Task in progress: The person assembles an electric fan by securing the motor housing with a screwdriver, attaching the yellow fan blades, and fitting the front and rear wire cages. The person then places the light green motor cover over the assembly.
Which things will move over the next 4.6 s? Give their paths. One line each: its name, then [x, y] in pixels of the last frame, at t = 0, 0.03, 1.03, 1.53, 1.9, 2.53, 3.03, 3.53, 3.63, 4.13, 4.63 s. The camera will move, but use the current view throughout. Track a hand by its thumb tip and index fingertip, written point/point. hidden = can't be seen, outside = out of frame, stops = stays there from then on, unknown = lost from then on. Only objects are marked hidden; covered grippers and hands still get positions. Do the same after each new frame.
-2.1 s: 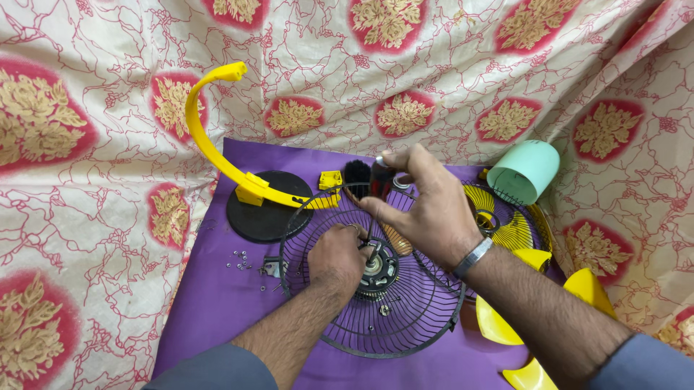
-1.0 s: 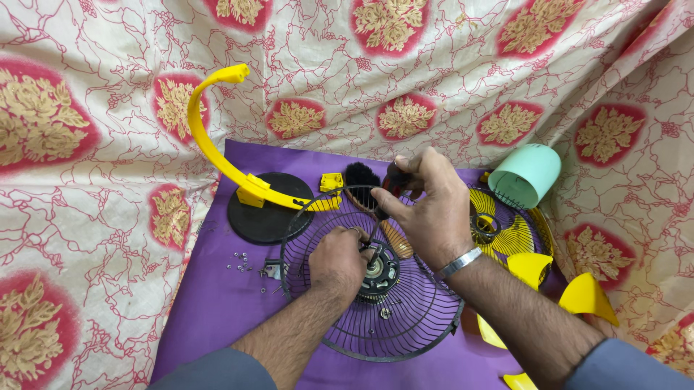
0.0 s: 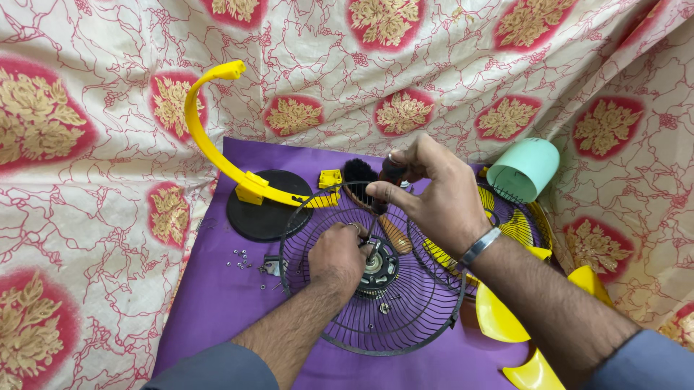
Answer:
right hand: [376, 192]/[400, 161] [374, 196]/[396, 161] [376, 197]/[392, 158] [374, 191]/[388, 153] [379, 192]/[395, 152] [373, 190]/[403, 162] [380, 190]/[409, 161] [378, 190]/[403, 161] [373, 191]/[399, 162] [377, 191]/[405, 164] [382, 187]/[408, 161]

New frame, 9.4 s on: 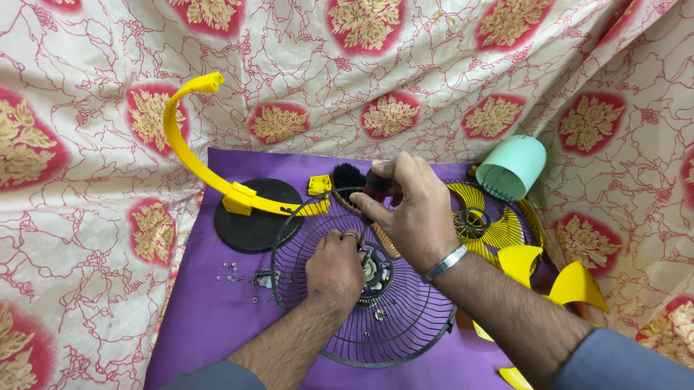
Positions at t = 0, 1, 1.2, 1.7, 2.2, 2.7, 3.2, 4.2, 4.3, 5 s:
left hand: [363, 257]/[352, 242] [364, 255]/[353, 240] [362, 254]/[353, 240] [364, 257]/[352, 240] [364, 257]/[352, 239] [363, 257]/[351, 241] [361, 259]/[351, 245] [361, 259]/[348, 230] [360, 258]/[348, 228] [356, 270]/[351, 246]
right hand: [360, 199]/[383, 169] [363, 200]/[379, 164] [359, 198]/[372, 161] [365, 200]/[378, 162] [372, 198]/[387, 159] [364, 198]/[378, 162] [369, 206]/[383, 167] [368, 204]/[395, 173] [367, 204]/[387, 167] [370, 203]/[382, 163]

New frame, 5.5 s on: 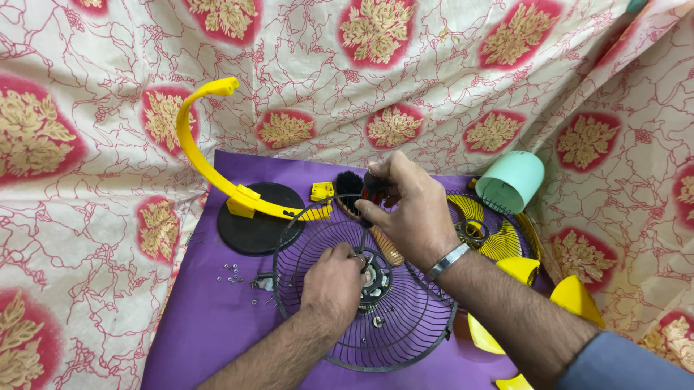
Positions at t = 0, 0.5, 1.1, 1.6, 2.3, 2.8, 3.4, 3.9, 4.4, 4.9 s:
red and black screwdriver: [368, 212] [377, 201] [382, 200] [378, 204] [372, 215] [364, 212] [376, 208] [368, 206] [369, 219] [405, 221]
left hand: [366, 282]/[359, 268] [369, 276]/[363, 262] [369, 279]/[362, 261] [368, 277]/[361, 260] [368, 277]/[359, 262] [368, 277]/[359, 266] [365, 277]/[357, 260] [364, 275]/[356, 260] [367, 273]/[361, 259] [352, 279]/[355, 261]
right hand: [361, 207]/[380, 172] [372, 202]/[396, 172] [368, 202]/[393, 171] [367, 201]/[390, 169] [365, 209]/[389, 172] [359, 208]/[383, 173] [370, 200]/[398, 171] [363, 205]/[383, 172] [366, 209]/[380, 173] [419, 184]/[452, 166]

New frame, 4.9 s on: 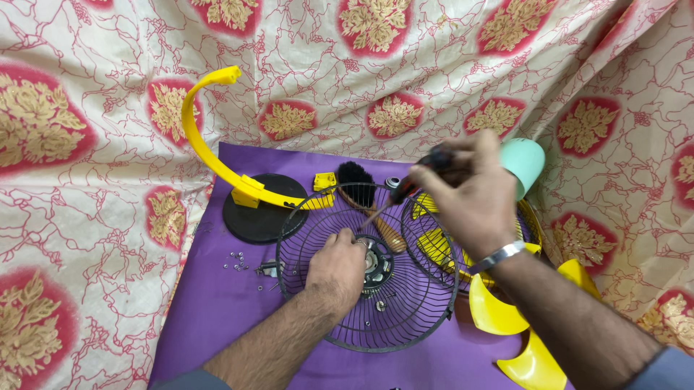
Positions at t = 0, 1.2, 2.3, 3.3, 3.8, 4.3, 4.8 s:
red and black screwdriver: [402, 191] [456, 318] [437, 317] stops
left hand: [354, 269]/[357, 251] [302, 293]/[301, 282] [272, 283]/[263, 268] [254, 281]/[250, 277] [250, 280]/[244, 277] [279, 281]/[275, 277] [254, 267]/[312, 268]
right hand: [420, 173]/[452, 155] [464, 347]/[468, 335] [410, 256]/[425, 254] [378, 270]/[393, 264] [439, 272]/[451, 266] [456, 263]/[464, 244] [455, 274]/[459, 274]

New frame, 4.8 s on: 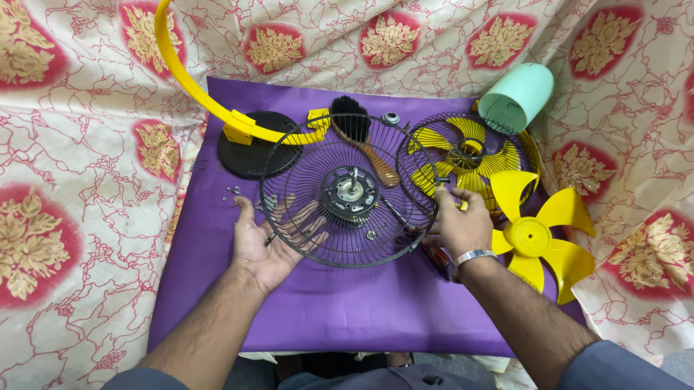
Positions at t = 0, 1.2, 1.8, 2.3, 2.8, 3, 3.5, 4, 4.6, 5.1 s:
red and black screwdriver: [425, 243] [425, 243] hidden hidden hidden hidden [431, 217] [424, 230] [519, 160] [385, 145]
small metal screw: hidden [473, 187] [363, 193] [357, 192] [353, 195] hidden hidden hidden hidden hidden
left hand: [234, 193]/[296, 194] [296, 230]/[305, 226] [315, 235]/[321, 225] [306, 231]/[308, 230] [304, 235]/[306, 235] [308, 235]/[315, 228] [318, 199]/[313, 184] [361, 205]/[357, 197] stops
right hand: [444, 199]/[450, 200] [479, 193]/[482, 194] [368, 201]/[369, 191] [363, 196]/[362, 189] [357, 200]/[356, 194] [355, 207]/[353, 191] [439, 228]/[448, 213] [429, 242]/[441, 227] [532, 180]/[539, 161] [384, 120]/[422, 80]

